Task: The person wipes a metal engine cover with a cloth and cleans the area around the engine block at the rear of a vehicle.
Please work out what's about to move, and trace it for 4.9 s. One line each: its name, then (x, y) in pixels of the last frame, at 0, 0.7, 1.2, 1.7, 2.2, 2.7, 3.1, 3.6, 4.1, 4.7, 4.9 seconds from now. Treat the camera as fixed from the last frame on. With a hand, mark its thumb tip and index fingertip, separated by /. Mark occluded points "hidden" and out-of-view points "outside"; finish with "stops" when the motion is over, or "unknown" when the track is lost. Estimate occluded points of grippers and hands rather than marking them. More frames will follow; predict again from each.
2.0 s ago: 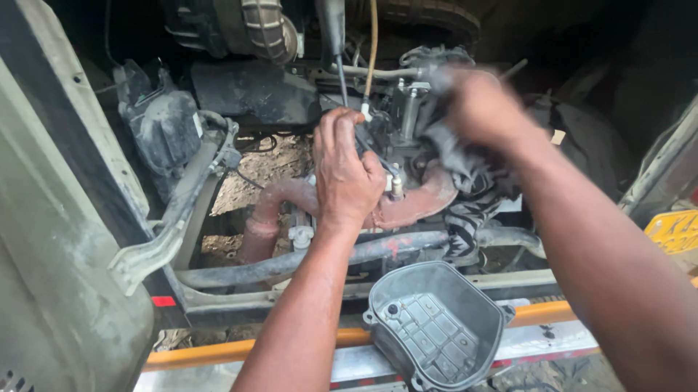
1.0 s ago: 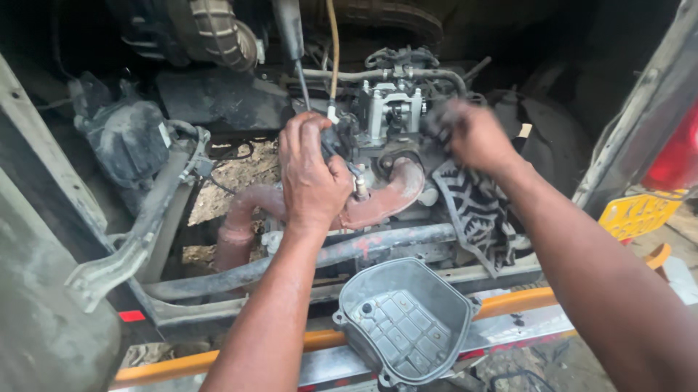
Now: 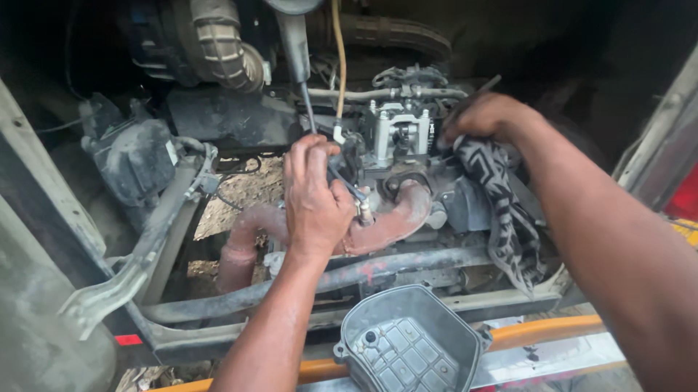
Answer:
black and white patterned cloth: (504, 207) (491, 167) (479, 159) (478, 150) (476, 153) (514, 170) (505, 173) (477, 146) (466, 151) (484, 147) (470, 152)
flat metal blade: (478, 94) (501, 52) (423, 88) (427, 92) (430, 97) hidden hidden hidden (422, 88) (504, 76) (418, 88)
left hand: (329, 180)/(331, 147) (328, 181)/(331, 150) (327, 179)/(334, 152) (326, 177)/(335, 157) (325, 178)/(337, 161) stops
right hand: (451, 117)/(453, 114) (482, 74)/(497, 68) (436, 121)/(442, 113) (440, 113)/(451, 104) (454, 120)/(458, 107) (477, 167)/(443, 134) (468, 158)/(472, 150) (445, 84)/(457, 93) (430, 120)/(438, 116) (474, 111)/(485, 111) (424, 115)/(436, 114)

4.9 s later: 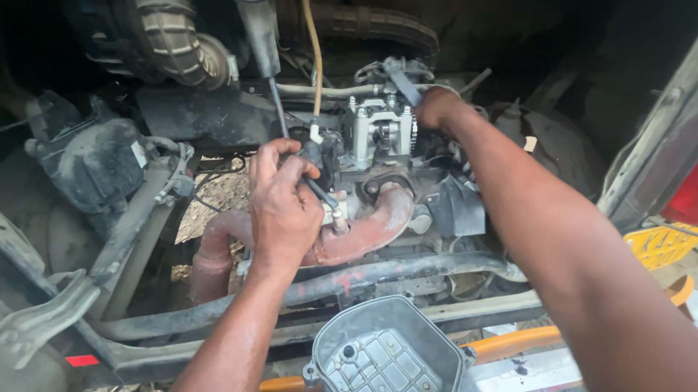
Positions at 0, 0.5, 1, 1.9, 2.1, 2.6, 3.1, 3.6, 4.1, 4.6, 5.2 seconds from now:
black and white patterned cloth: (458, 152) (471, 156) (387, 69) (409, 78) (434, 110) (502, 118) (463, 181) (311, 285) (218, 355) (159, 278) (328, 108)
flat metal blade: (404, 84) (417, 84) (383, 31) (437, 59) (447, 64) (608, 41) (645, 31) (405, 53) (177, 151) (592, 248) (516, 301)
left hand: (297, 186)/(308, 173) (298, 185)/(308, 173) (301, 187)/(308, 175) (298, 184)/(307, 170) (299, 186)/(308, 172) (317, 183)/(316, 164) (407, 192)/(389, 177) (200, 339)/(247, 324) outside/(198, 391) (125, 213)/(155, 201) (323, 89)/(335, 97)
right hand: (409, 113)/(422, 112) (447, 116)/(452, 104) (387, 70)/(405, 57) (412, 84)/(411, 97) (429, 92)/(435, 93) (563, 72)/(552, 79) (596, 2)/(550, 18) (364, 100)/(351, 127) (172, 219)/(198, 199) (548, 244)/(514, 264) (493, 296)/(486, 296)

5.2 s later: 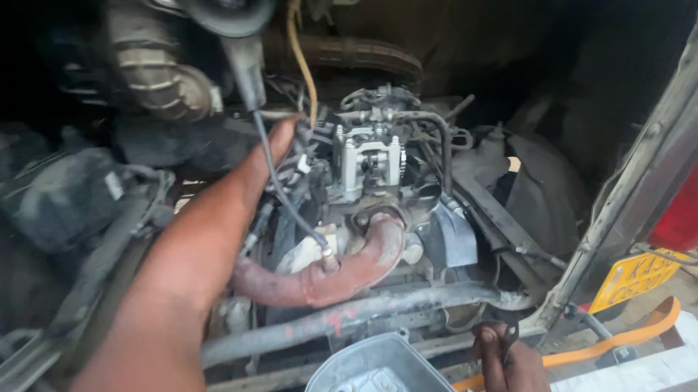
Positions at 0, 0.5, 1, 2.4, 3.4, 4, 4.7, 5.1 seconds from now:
black and white patterned cloth: (308, 136) (340, 109) (325, 137) (186, 188) (212, 269) outside outside outside
flat metal blade: (509, 340) (502, 335) (509, 325) (507, 316) hidden hidden outside outside
grey metal engine cover: (376, 370) (376, 370) (376, 370) (376, 370) (376, 370) (376, 370) outside (379, 378)
left hand: (301, 116)/(314, 124) (339, 104)/(346, 106) (313, 120)/(315, 123) (179, 125)/(176, 132) (76, 201)/(99, 192) outside outside outside
right hand: (486, 334)/(478, 333) (484, 329)/(479, 346) (490, 324)/(485, 333) (493, 325)/(489, 338) (543, 367)/(524, 374) outside outside outside

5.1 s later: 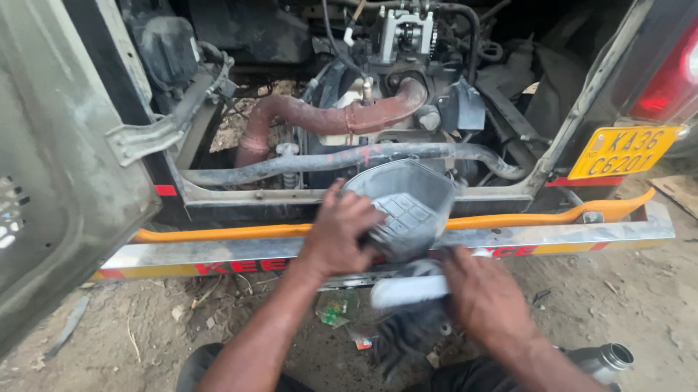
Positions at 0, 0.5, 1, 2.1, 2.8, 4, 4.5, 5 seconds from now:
black and white patterned cloth: (412, 324) (451, 279) (420, 355) (505, 364) (417, 342) (477, 273) (429, 288) (403, 369)
flat metal blade: (412, 290) (391, 314) (406, 301) (456, 293) (454, 253) (536, 178) (534, 175) (416, 312)
left hand: (368, 250)/(380, 226) (374, 260)/(390, 239) (379, 258)/(392, 240) (379, 263)/(388, 240) (396, 265)/(404, 244) (403, 271)/(408, 247) (383, 270)/(390, 249) (378, 269)/(389, 236)
right hand: (462, 297)/(442, 264) (423, 308)/(414, 264) (439, 290)/(438, 270) (475, 304)/(461, 271) (433, 258)/(438, 255) (478, 203)/(491, 195) (470, 191)/(479, 185) (400, 332)/(418, 316)

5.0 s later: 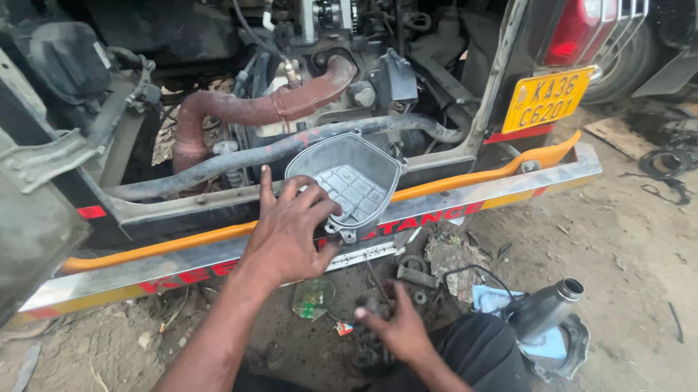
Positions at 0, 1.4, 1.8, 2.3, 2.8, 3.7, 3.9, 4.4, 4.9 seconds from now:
flat metal blade: (376, 285) (404, 318) (404, 318) (404, 318) (404, 318) hidden hidden hidden hidden
grey metal engine cover: (344, 183) (359, 187) (354, 195) stops
blue plastic packet: (521, 323) (521, 323) (521, 323) (521, 323) (532, 299) (537, 300) (518, 318) (488, 350) (397, 316)
black rubber gasket: hidden (521, 324) (521, 324) (521, 324) (534, 312) (517, 315) (513, 329) (483, 353) (407, 337)
grey ring-shaped housing: (558, 348) (558, 348) (558, 348) (550, 323) (571, 303) (590, 291) (595, 318) (536, 302) hidden
left hand: (330, 251)/(334, 216) (364, 240)/(350, 208) (361, 255)/(338, 193) (363, 260)/(335, 192) (366, 261)/(334, 195) (486, 289)/(470, 235) (478, 264)/(493, 234) (485, 263)/(485, 262) (372, 320)/(361, 297)
right hand: (371, 309)/(387, 289) (557, 313)/(592, 317) (569, 326)/(600, 336) (533, 328)/(557, 339) (578, 300)/(591, 313) (614, 281)/(587, 258) (552, 306)/(521, 269) (549, 305)/(569, 266) (485, 304)/(486, 291)

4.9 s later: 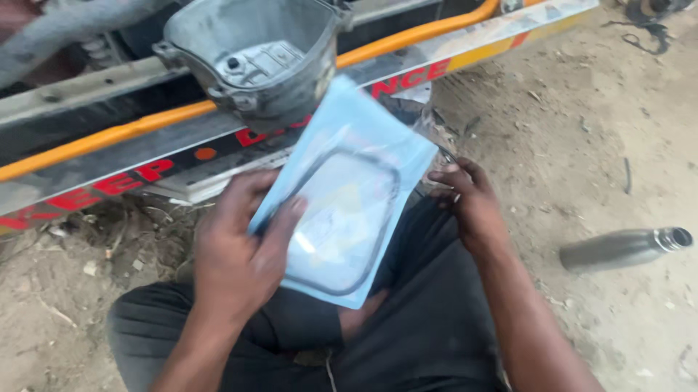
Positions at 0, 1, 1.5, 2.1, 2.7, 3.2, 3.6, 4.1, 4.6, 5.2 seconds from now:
flat metal blade: hidden hidden (419, 185) (441, 190) (383, 219) (421, 257) (430, 233) (448, 140) (387, 196) (368, 202)
blue plastic packet: (341, 196) (291, 283) (284, 294) (283, 323) (324, 301) (297, 242) (321, 253) (393, 186) (326, 218) (326, 218)
black rubber gasket: (338, 221) (280, 286) (273, 299) (261, 333) (306, 314) (317, 292) (304, 264) (73, 133) (152, 222) (294, 93)
left hand: (302, 204)/(287, 177) (271, 243)/(276, 224) (316, 195)/(320, 184) (326, 210)/(332, 202) (325, 234)/(324, 226) (214, 179)/(212, 180) (280, 235)/(277, 200) (1, 205)/(17, 191) (120, 159)/(132, 128) outside
right hand: (447, 174)/(449, 161) (366, 213)/(366, 206) (427, 199)/(410, 183) (423, 200)/(427, 188) (352, 243)/(364, 235) (373, 261)/(376, 256) (379, 235)/(383, 230) (423, 152)/(430, 148) (366, 182)/(364, 152) (352, 18)/(360, 16)

